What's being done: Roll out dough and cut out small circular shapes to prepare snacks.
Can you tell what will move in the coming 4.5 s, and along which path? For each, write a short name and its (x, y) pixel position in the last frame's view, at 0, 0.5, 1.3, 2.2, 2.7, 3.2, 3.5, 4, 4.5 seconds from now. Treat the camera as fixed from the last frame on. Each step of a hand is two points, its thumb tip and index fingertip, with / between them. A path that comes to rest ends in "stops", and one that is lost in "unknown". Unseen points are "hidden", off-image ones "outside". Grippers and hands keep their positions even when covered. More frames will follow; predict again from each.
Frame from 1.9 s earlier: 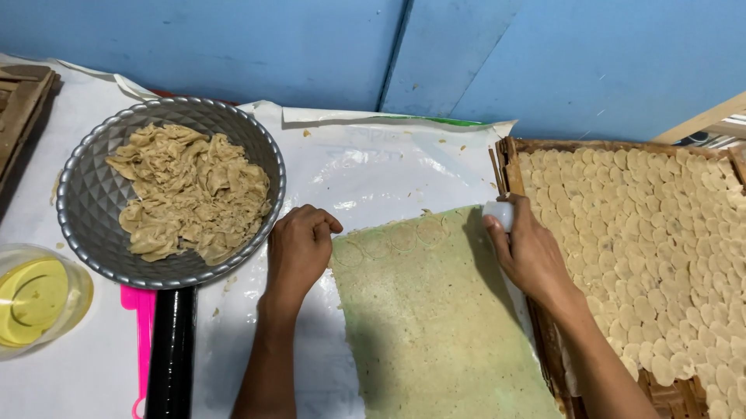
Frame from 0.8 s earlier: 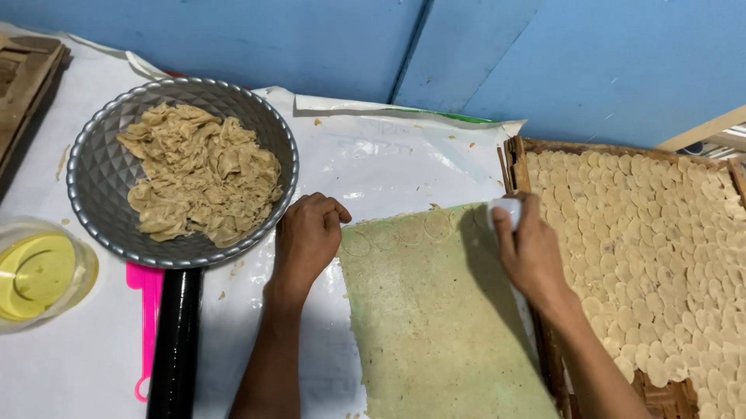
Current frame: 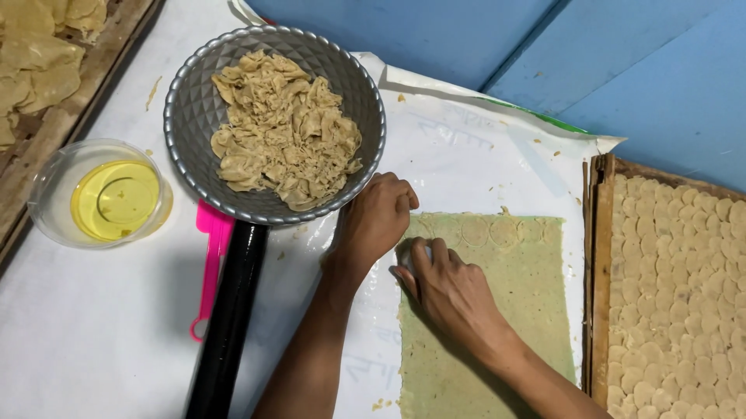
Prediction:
small round white plastic cutter: (416, 255) (445, 258) (446, 256) (473, 258) (487, 257) (501, 259) (500, 259) (539, 269) (529, 256)
right hand: (395, 266)/(419, 254) (437, 268)/(457, 245) (432, 268)/(454, 247) (457, 261)/(479, 253) (477, 262)/(485, 244) (493, 266)/(507, 249) (491, 263)/(503, 250) (531, 278)/(548, 256) (511, 259)/(532, 253)

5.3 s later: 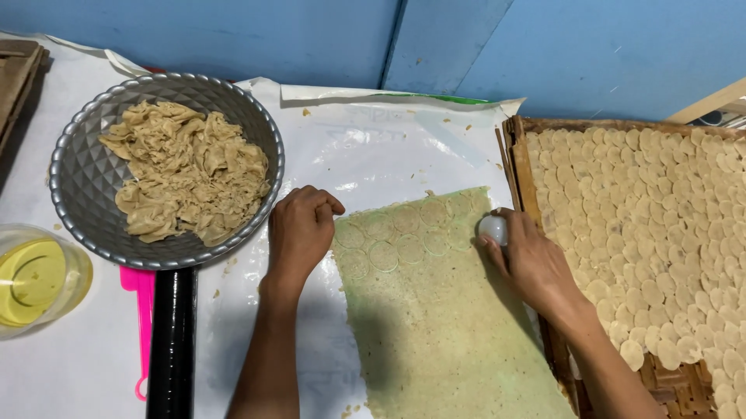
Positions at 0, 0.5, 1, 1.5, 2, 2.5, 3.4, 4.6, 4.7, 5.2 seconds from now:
small round white plastic cutter: (493, 230) (484, 227) (382, 287) (355, 287) (403, 281) (387, 281) (428, 282) (434, 271) (456, 266) (449, 266)
right hand: (488, 242)/(498, 222) (475, 230)/(491, 222) (371, 301)/(387, 270) (340, 298)/(364, 278) (392, 293)/(414, 268) (370, 290)/(395, 270) (411, 290)/(435, 271) (421, 279)/(438, 263) (450, 270)/(468, 256) (431, 270)/(458, 263)

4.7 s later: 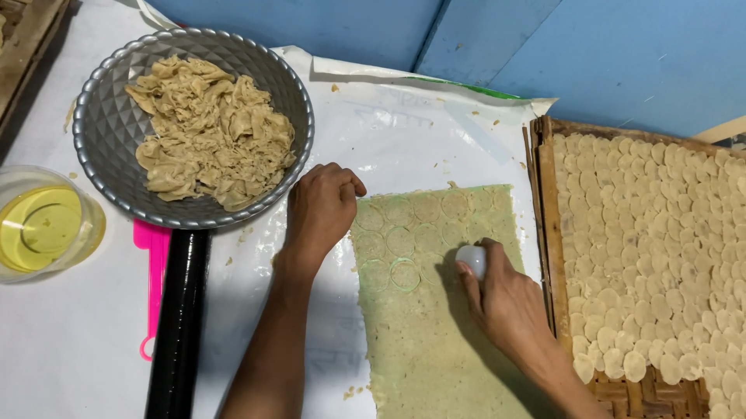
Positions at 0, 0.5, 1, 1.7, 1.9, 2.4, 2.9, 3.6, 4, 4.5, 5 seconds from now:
small round white plastic cutter: (471, 261) (463, 260) (460, 258) (489, 260) (487, 255) (531, 264) (517, 254) hidden hidden (438, 338) (373, 266)
green board covered with rolled dough: (450, 310) (450, 310) (450, 310) (450, 310) (450, 310) (450, 310) (450, 310) (450, 310) (448, 297) (446, 277) (446, 277)
left hand: (342, 190)/(357, 199) (342, 190)/(356, 198) (340, 190)/(355, 199) (344, 191)/(359, 199) (346, 187)/(363, 198) (348, 186)/(365, 199) (350, 187)/(367, 199) (345, 187)/(360, 194) (355, 168)/(353, 189) (347, 164)/(349, 154) (346, 168)/(348, 154)
right hand: (465, 264)/(483, 252) (445, 262)/(472, 258) (448, 265)/(466, 256) (479, 263)/(501, 246) (478, 258)/(496, 255) (516, 266)/(530, 255) (503, 257)/(521, 253) outside/(476, 405) unknown

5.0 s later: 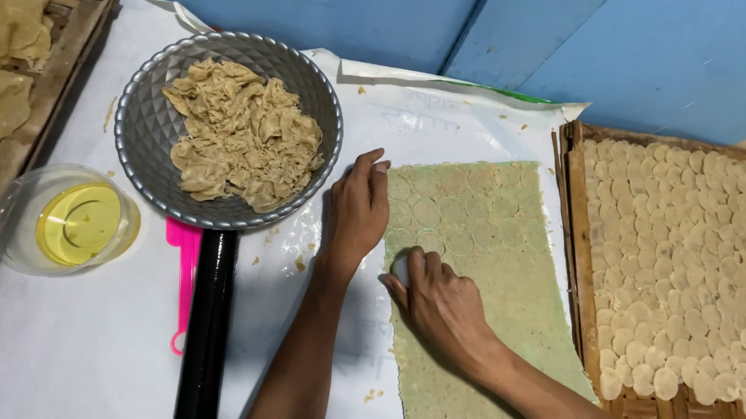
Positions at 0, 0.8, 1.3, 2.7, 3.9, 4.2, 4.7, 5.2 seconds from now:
small round white plastic cutter: (403, 269) (449, 277) (437, 269) (466, 259) (492, 263) (496, 262) (524, 262) (522, 256)
right hand: (384, 274)/(417, 261) (434, 286)/(457, 265) (422, 280)/(440, 258) (452, 267)/(470, 253) (484, 265)/(495, 254) (485, 265)/(497, 254) (515, 268)/(529, 253) (513, 261)/(529, 255)

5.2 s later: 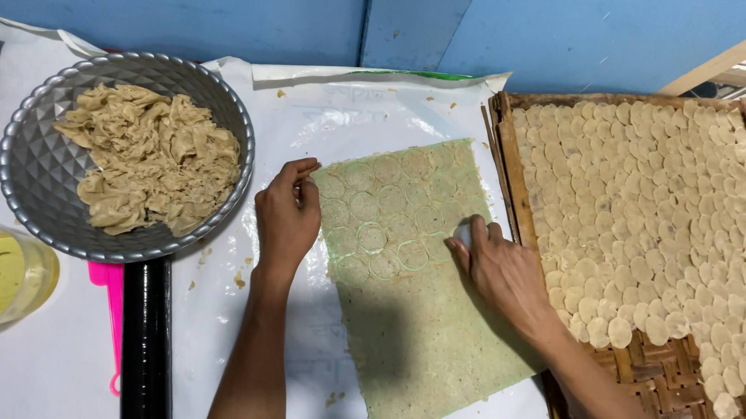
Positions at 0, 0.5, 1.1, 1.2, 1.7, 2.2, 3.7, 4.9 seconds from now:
small round white plastic cutter: (466, 235) (500, 228) (491, 230) (490, 234) (494, 380) (487, 374) (384, 272) (416, 266)
green board covered with rolled dough: (421, 269) (421, 269) (421, 269) (421, 269) (421, 269) (421, 251) stops
left hand: (302, 182)/(314, 164) (301, 185)/(313, 164) (304, 184)/(316, 163) (304, 184)/(315, 165) (307, 184)/(299, 155) (296, 173)/(292, 144) (296, 175)/(294, 150) (297, 175)/(295, 150)
right hand: (457, 242)/(474, 233) (491, 236)/(510, 222) (477, 235)/(501, 227) (480, 239)/(499, 227) (492, 382)/(487, 370) (486, 375)/(488, 352) (371, 283)/(392, 258) (403, 279)/(422, 254)

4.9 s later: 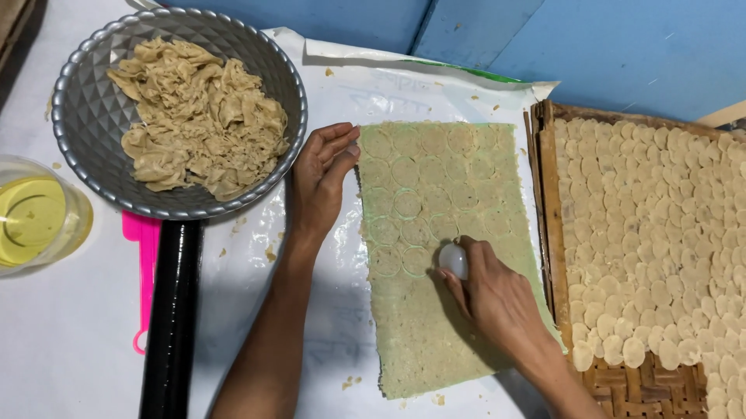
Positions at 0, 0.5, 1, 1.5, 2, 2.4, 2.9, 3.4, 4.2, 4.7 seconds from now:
small round white plastic cutter: (453, 260) (446, 251) (445, 258) (486, 259) (472, 251) (484, 250) (501, 255) (499, 247) (524, 250) (525, 250)
right hand: (440, 270)/(459, 249) (430, 256)/(454, 251) (432, 270)/(449, 249) (479, 268)/(493, 244) (462, 257)/(473, 244) (475, 250)/(482, 243) (492, 260)/(504, 238) (486, 249)/(501, 240) (514, 252)/(530, 245) (515, 252)/(528, 246)

